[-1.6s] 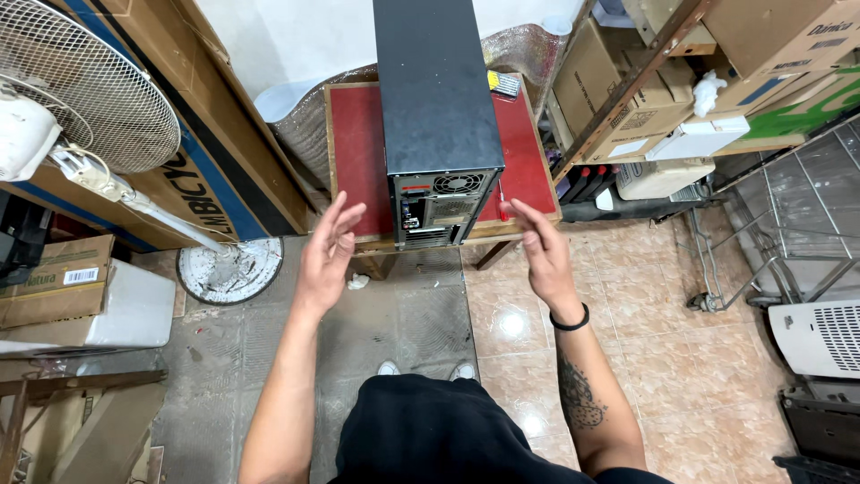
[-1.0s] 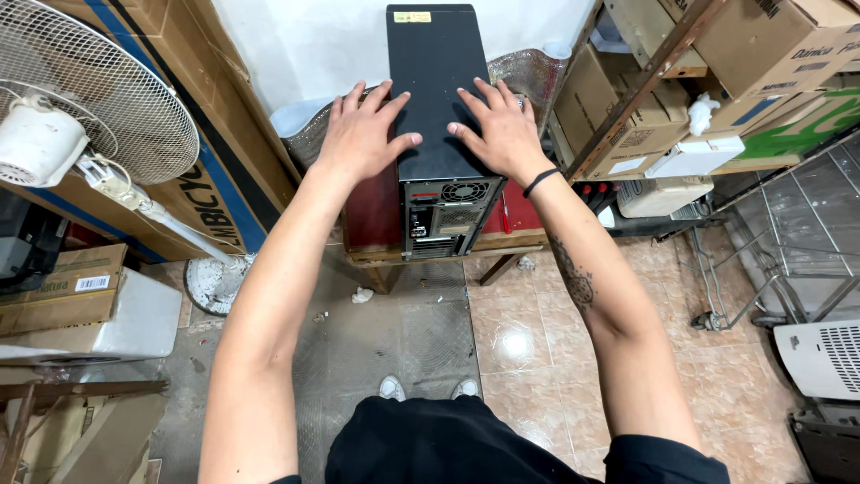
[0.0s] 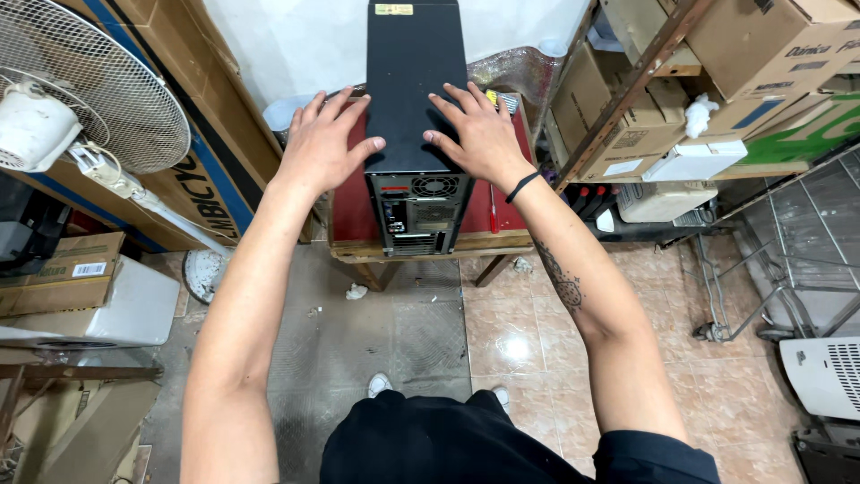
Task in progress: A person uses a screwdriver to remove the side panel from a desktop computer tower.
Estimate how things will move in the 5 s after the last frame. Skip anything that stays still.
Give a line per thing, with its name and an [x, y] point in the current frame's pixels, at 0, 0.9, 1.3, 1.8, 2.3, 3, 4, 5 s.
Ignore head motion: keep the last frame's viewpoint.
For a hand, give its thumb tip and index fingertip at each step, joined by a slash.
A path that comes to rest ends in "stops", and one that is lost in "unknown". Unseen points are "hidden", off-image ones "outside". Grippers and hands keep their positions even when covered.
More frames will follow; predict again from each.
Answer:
black desktop computer tower: [418, 125] [418, 125] [418, 125] [418, 125] [418, 125] [418, 125] [417, 107] [462, 108]
dusty vented metal side panel: hidden hidden hidden hidden hidden [378, 123] [370, 124] [405, 124]
left hand: [382, 139]/[366, 98] [423, 189]/[416, 155] [377, 185]/[366, 149] [367, 197]/[368, 178] [361, 200]/[365, 180] [360, 187]/[369, 170] [393, 209]/[375, 161] [436, 206]/[423, 153]
right hand: [426, 136]/[430, 97] [535, 175]/[531, 152] [486, 187]/[489, 165] [492, 207]/[496, 189] [509, 183]/[504, 167] [483, 151]/[488, 135] [382, 179]/[381, 142] [463, 176]/[480, 119]

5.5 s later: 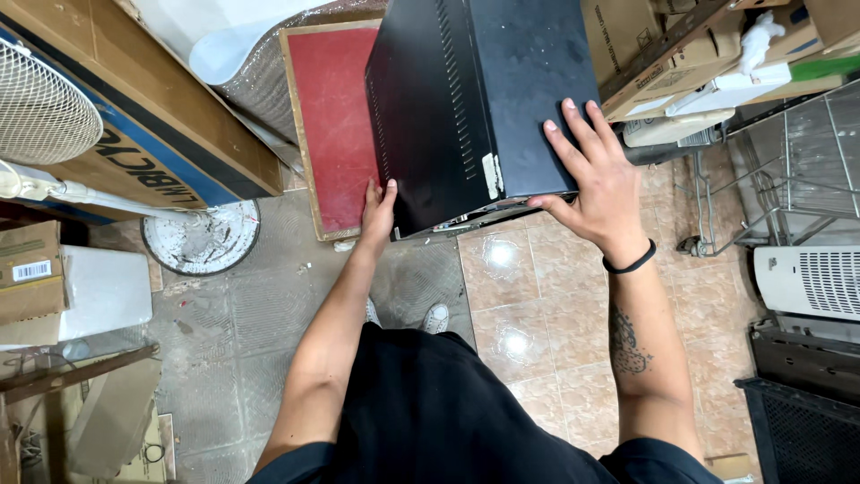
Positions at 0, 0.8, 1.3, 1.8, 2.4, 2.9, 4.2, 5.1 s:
black desktop computer tower: [508, 105] [444, 116] [446, 118] [473, 111] [478, 121] [437, 143] [418, 81] [415, 78]
dusty vented metal side panel: [423, 118] [372, 127] [366, 132] [378, 135] [377, 146] [356, 151] [337, 91] [335, 94]
left hand: [393, 177]/[372, 176] [369, 188]/[369, 162] [398, 248]/[370, 188] [412, 233]/[384, 191] [413, 227]/[389, 200] [412, 240]/[363, 174] [401, 228]/[369, 175] [399, 221]/[361, 173]
right hand: [519, 205]/[542, 124] [425, 221]/[431, 147] [421, 244]/[398, 165] [384, 209]/[380, 185] [385, 209]/[387, 201] [395, 244]/[384, 144] [400, 226]/[388, 144] [403, 226]/[388, 144]

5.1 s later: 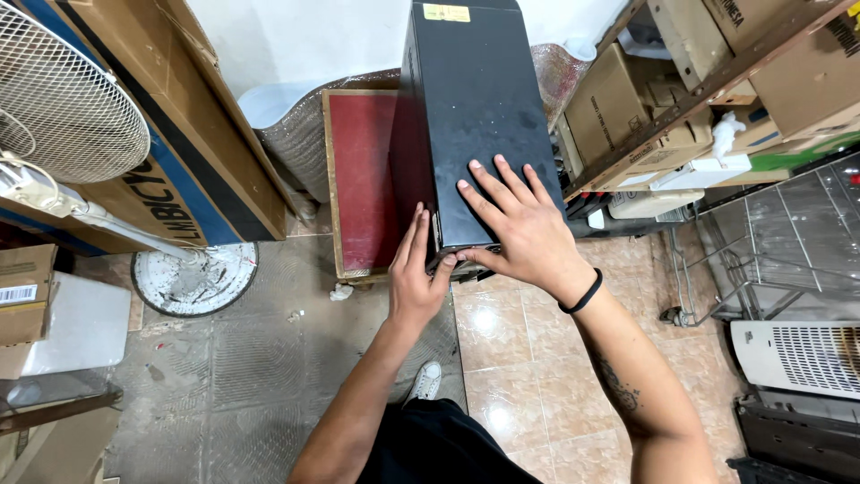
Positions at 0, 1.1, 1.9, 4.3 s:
black desktop computer tower: [481, 134] [500, 151] stops
dusty vented metal side panel: [413, 141] [424, 168] stops
left hand: [453, 254]/[423, 210] [374, 271]/[339, 210] [376, 271]/[338, 209] [405, 328]/[370, 325]
right hand: [458, 258]/[456, 184] [622, 277]/[604, 194] [595, 269]/[584, 197] [853, 255]/[831, 249]

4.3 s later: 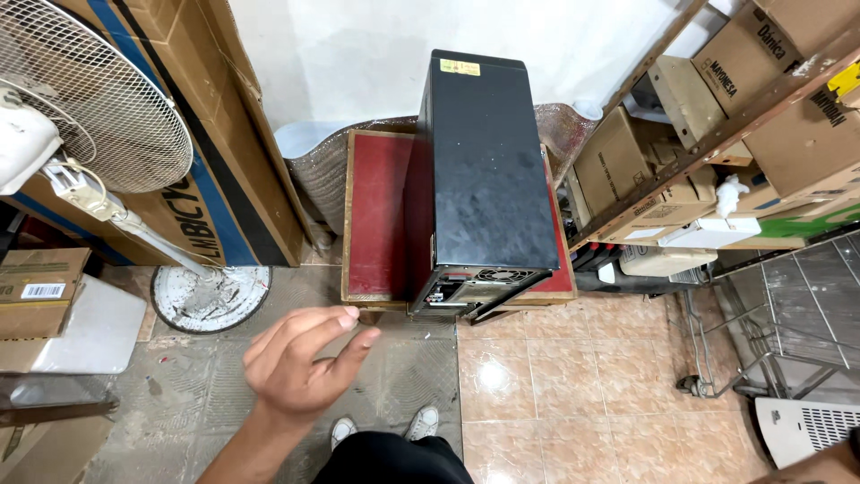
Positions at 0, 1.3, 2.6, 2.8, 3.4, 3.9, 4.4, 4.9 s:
dusty vented metal side panel: [421, 195] [417, 192] [408, 187] [374, 191] [329, 204] [304, 214] [247, 216] [187, 206]
left hand: [379, 330]/[346, 322] [439, 304]/[408, 240] [400, 269]/[384, 235] [358, 256]/[368, 267] [273, 247]/[292, 251] [223, 276]/[238, 271] [144, 315]/[176, 278] [43, 338]/[90, 273]
right hand: [840, 313]/[818, 307] [476, 293]/[479, 281] [424, 283]/[415, 231] [427, 283]/[419, 232] [425, 285]/[422, 239] [428, 276]/[428, 239] [430, 280]/[442, 265] [385, 311]/[396, 268]

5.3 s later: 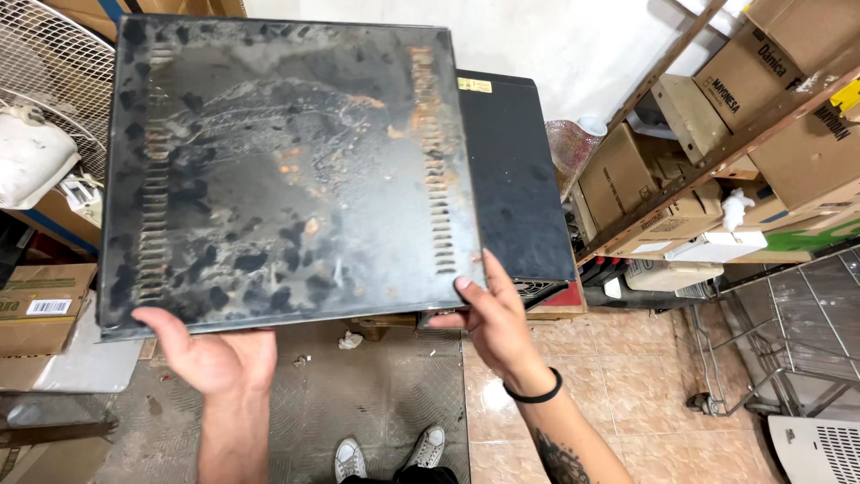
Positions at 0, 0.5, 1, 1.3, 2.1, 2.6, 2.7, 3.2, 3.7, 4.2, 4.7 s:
dusty vented metal side panel: [293, 175] [493, 194] [660, 246] [710, 274] [647, 274] [612, 269] [605, 272] [591, 273] [583, 278] stops
left hand: [134, 314]/[176, 237] [363, 281]/[376, 261] [547, 350]/[556, 333] [595, 377]/[600, 365] [536, 356]/[523, 349] [494, 394]/[486, 375] [479, 399]/[472, 382] [425, 407]/[424, 396] [414, 412]/[415, 402] [410, 410]/[409, 402] [404, 374]/[403, 360]
right hand: [458, 283]/[456, 251] [644, 300]/[640, 275] [779, 374]/[778, 324] [827, 407]/[840, 360] [697, 357]/[719, 363] [642, 332]/[649, 337] [634, 328]/[641, 334] [614, 324]/[632, 339] [609, 326]/[631, 334] [606, 326]/[614, 334] [555, 350]/[554, 345]

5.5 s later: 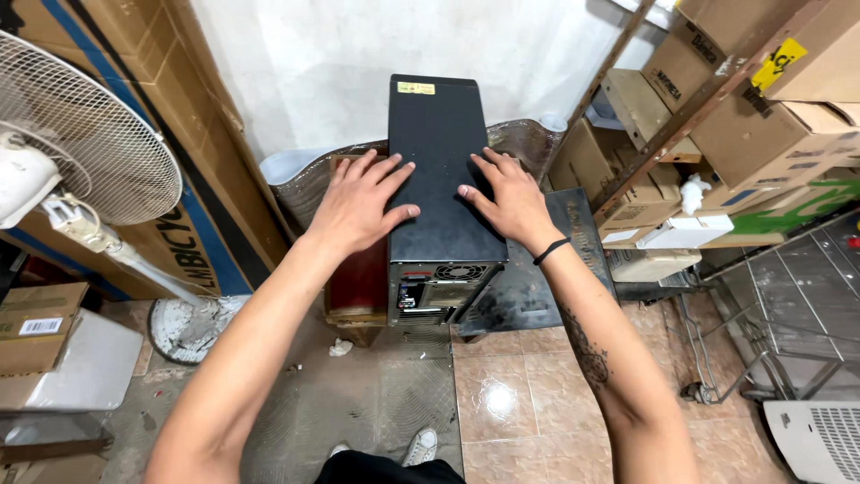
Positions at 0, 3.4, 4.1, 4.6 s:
left hand: [418, 210]/[411, 168] [371, 411]/[369, 412] [351, 358]/[354, 346] [397, 246]/[378, 208]
right hand: [460, 188]/[470, 157] [652, 206]/[650, 219] [519, 290]/[515, 279] [494, 249]/[505, 216]

